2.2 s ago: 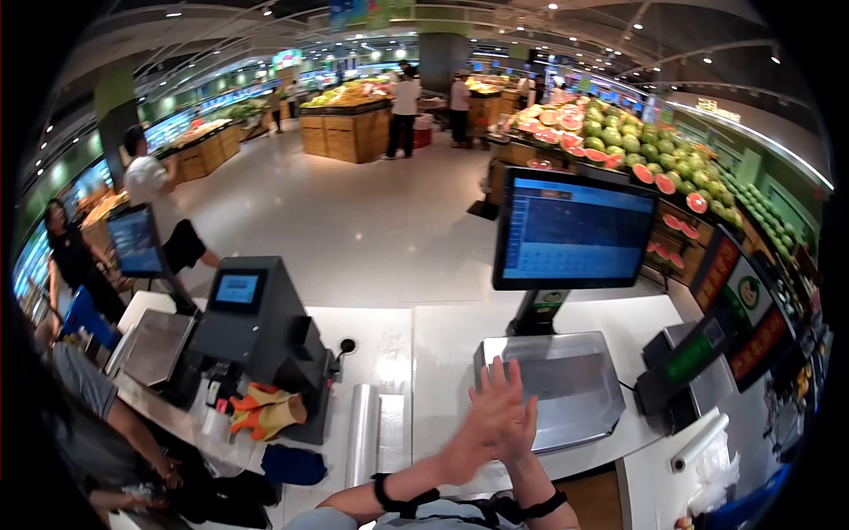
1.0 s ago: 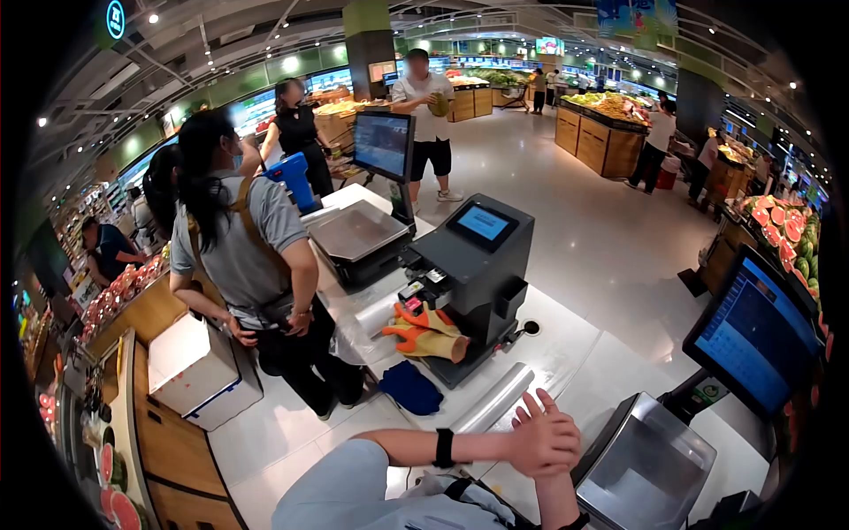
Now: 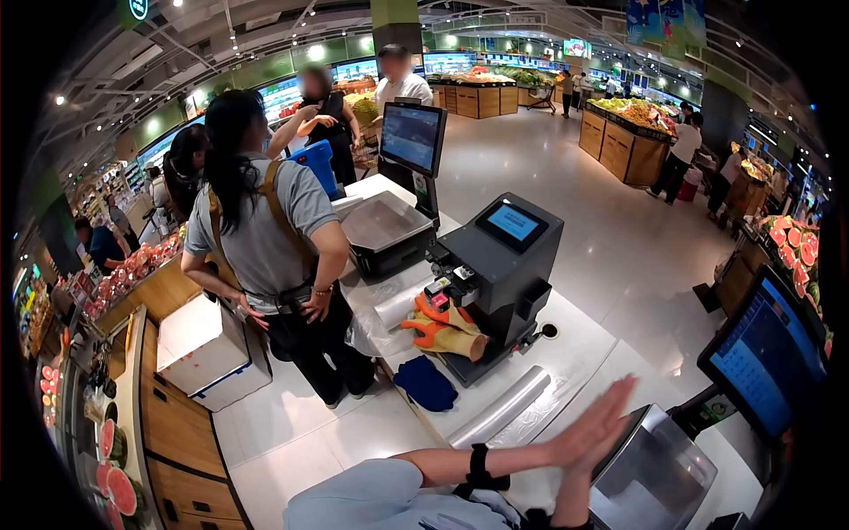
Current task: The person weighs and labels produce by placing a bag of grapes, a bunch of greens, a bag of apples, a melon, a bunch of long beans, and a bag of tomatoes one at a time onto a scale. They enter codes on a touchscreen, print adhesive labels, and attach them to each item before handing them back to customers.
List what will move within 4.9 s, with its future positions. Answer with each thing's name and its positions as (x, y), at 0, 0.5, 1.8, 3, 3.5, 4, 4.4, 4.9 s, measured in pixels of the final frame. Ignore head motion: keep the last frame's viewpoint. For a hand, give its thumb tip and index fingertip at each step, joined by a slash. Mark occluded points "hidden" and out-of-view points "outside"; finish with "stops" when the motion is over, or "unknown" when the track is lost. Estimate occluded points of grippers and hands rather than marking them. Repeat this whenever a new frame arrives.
left hand: (611, 418)/(619, 375) (624, 411)/(639, 373) (597, 435)/(618, 427) unknown
right hand: (618, 416)/(611, 385) (616, 417)/(620, 394) (590, 441)/(593, 412) outside unknown

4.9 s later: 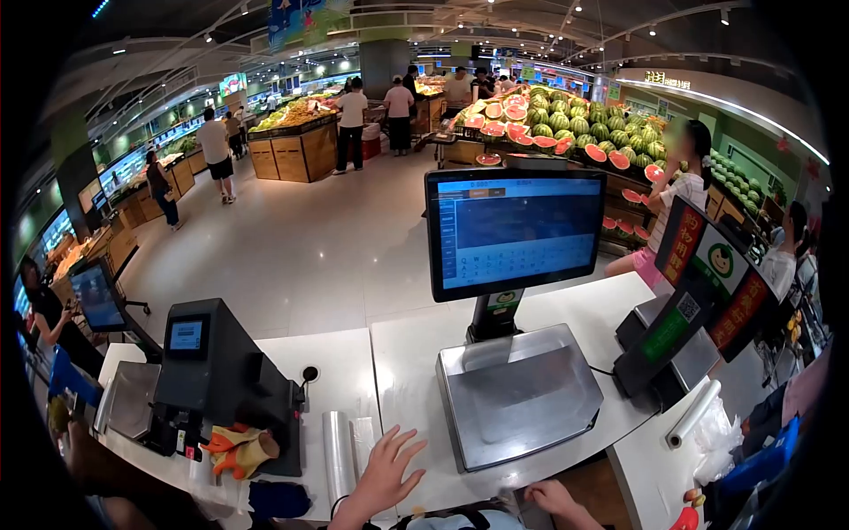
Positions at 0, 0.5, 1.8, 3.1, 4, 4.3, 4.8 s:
roll of clear cling film: (340, 461) (340, 461) (340, 461) (340, 461) (340, 461) (341, 467) (359, 466)
left hand: (423, 469)/(424, 441) (412, 460)/(411, 435) (466, 419)/(460, 421) (380, 480)/(365, 467) (343, 503)/(329, 493) (340, 490)/(323, 482) (360, 478)/(341, 472)
right hand: (534, 491)/(529, 494) outside (588, 429)/(578, 429) (557, 453)/(549, 450) (514, 462)/(507, 462) (487, 463)/(480, 461) (511, 449)/(503, 448)

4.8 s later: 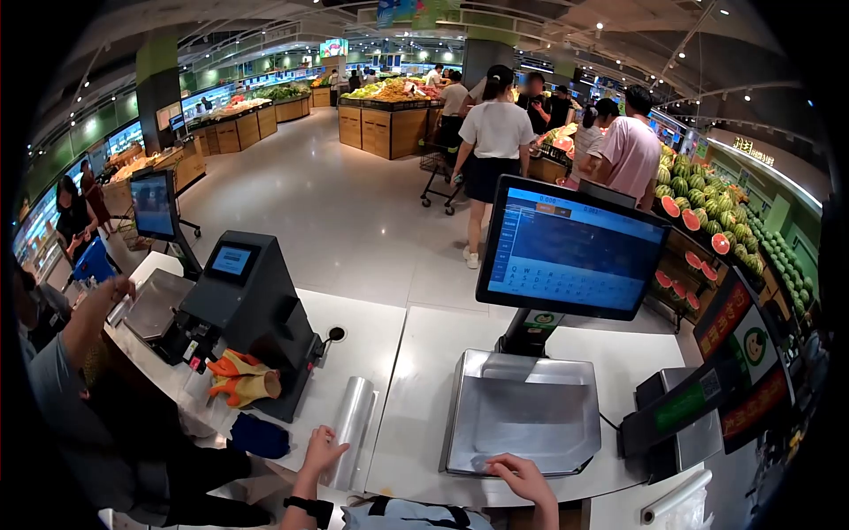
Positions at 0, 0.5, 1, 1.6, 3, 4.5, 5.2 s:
roll of clear cling film: (349, 432) (363, 436) (371, 436) (363, 435) stops
left hand: (346, 443)/(330, 431) (362, 451)/(343, 438) (365, 454)/(348, 441) (349, 451)/(332, 447) (357, 454)/(340, 451) (344, 455)/(340, 462) (344, 481)/(342, 488)
right hand: (496, 464)/(489, 460) (523, 465)/(514, 463) (571, 463)/(564, 462) stops

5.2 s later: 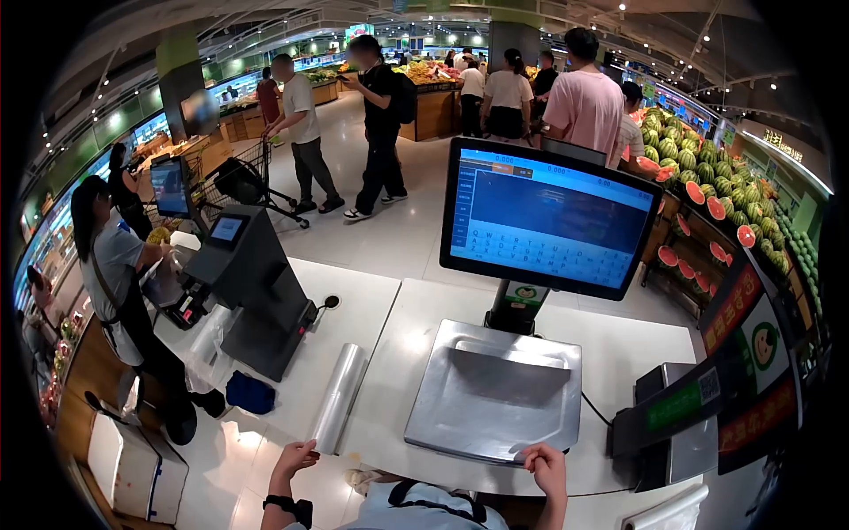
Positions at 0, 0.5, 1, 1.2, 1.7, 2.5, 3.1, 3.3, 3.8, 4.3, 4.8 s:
left hand: (313, 438)/(313, 447) (305, 437)/(315, 451) (303, 467)/(306, 472) (293, 445)/(297, 449) (297, 431)/(294, 425) (300, 430)/(296, 422) (285, 423)/(279, 415) (279, 418)/(273, 411) (284, 420)/(278, 413) stops
right hand: (539, 457)/(524, 451) (516, 447)/(507, 447) (490, 444)/(473, 440) (502, 448)/(485, 444) (509, 452)/(491, 446) (498, 442)/(480, 438) (453, 412)/(448, 407) (436, 403)/(432, 395) (425, 402)/(417, 396) (420, 410)/(414, 406) (427, 408)/(416, 406)

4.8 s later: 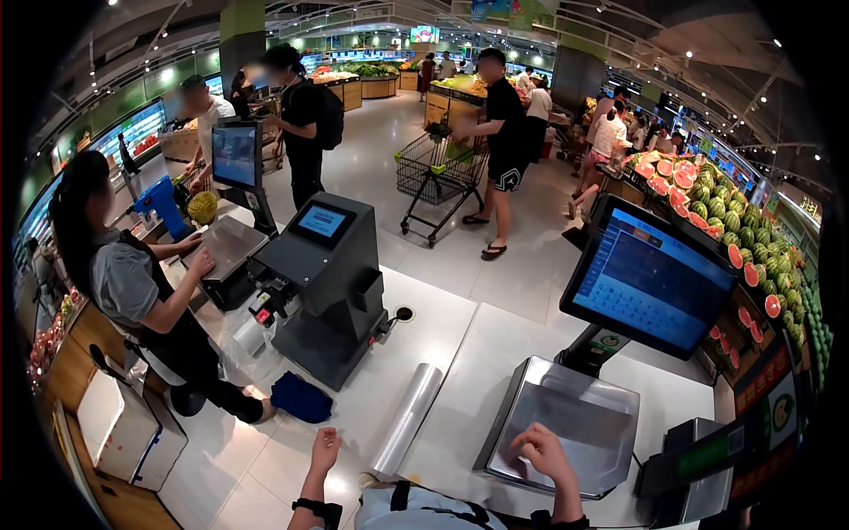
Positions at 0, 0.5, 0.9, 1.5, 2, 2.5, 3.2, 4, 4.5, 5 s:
clear plastic bag of red grapes: hidden (454, 123) (454, 123) (454, 123) (488, 350) (600, 421) (600, 421) (587, 436) (587, 436) (586, 445)
left hand: (340, 436)/(334, 427) (362, 396)/(360, 385) (394, 410)/(394, 391) (415, 318)/(394, 280) (482, 370)/(479, 336) (590, 468)/(619, 445) (605, 469)/(633, 462) (625, 365)/(634, 349) (633, 450)/(650, 439) (635, 460)/(643, 437)
right hand: (527, 444)/(517, 441) (539, 352)/(534, 342) (555, 373)/(549, 368) (494, 295)/(513, 294) (526, 351)/(525, 342) (630, 427)/(626, 411) (635, 481)/(639, 470) (617, 513)/(619, 507) (604, 510)/(615, 501) (615, 509)/(616, 510)

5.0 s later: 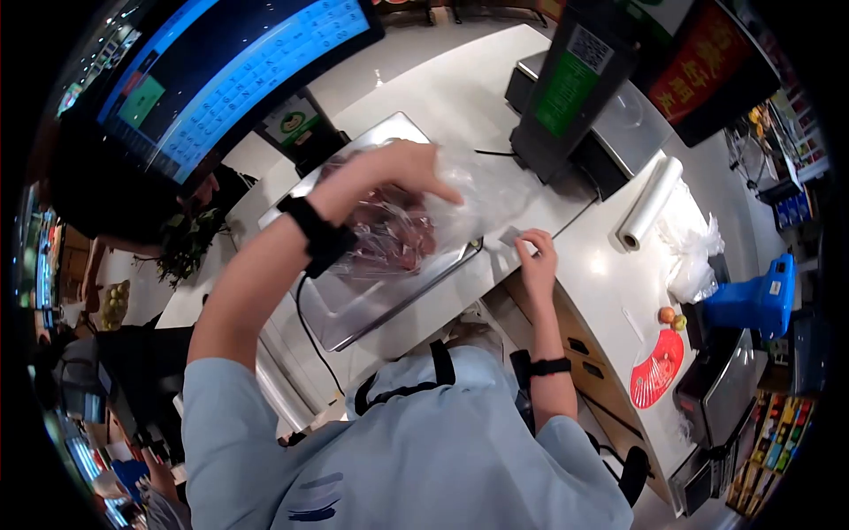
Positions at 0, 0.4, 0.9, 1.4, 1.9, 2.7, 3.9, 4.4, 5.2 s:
clear plastic bag of red grapes: (391, 223) (375, 202) (359, 229) (358, 226) (348, 228) (296, 299) (246, 442) (217, 441) (214, 438)
white adhesive price label: (511, 237) (481, 241) (397, 225) (399, 219) (365, 261) (295, 353) (208, 449) (189, 453) (191, 449)
left hand: (444, 196)/(435, 155) (358, 128)/(377, 126) (300, 171)/(328, 158) (306, 164)/(333, 155) (270, 149)/(284, 135) (235, 242)/(255, 227) (190, 450)/(180, 436) (153, 449)/(144, 446) (145, 450)/(144, 456)
right hand: (517, 239)/(521, 239) (483, 256)/(477, 247) (393, 239)/(396, 231) (386, 242)/(416, 205) (400, 175)/(405, 142) (175, 284)/(155, 232) (204, 449)/(194, 439) (173, 451)/(176, 446) (180, 447)/(184, 437)

